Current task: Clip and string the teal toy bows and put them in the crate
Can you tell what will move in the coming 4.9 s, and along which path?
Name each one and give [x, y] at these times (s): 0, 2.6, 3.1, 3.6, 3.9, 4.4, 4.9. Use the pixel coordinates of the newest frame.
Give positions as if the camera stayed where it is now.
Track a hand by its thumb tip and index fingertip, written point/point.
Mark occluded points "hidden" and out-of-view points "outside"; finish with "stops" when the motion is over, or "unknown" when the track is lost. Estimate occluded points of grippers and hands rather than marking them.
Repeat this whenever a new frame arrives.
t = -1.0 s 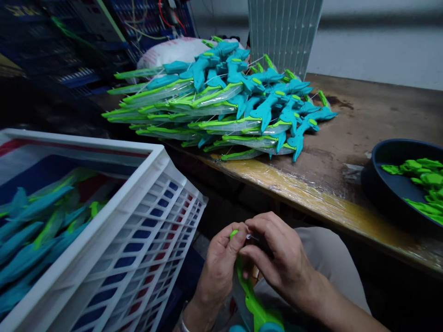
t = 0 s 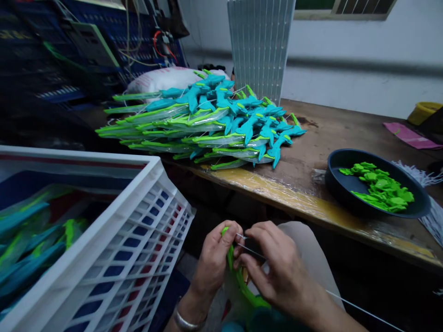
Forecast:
teal and green toy bow: hidden hidden outside hidden [325, 210] [314, 226] [309, 236]
small green plastic clip: hidden hidden hidden [315, 211] [352, 245] [324, 242] [323, 249]
left hand: [239, 224]/[238, 240] outside outside unknown

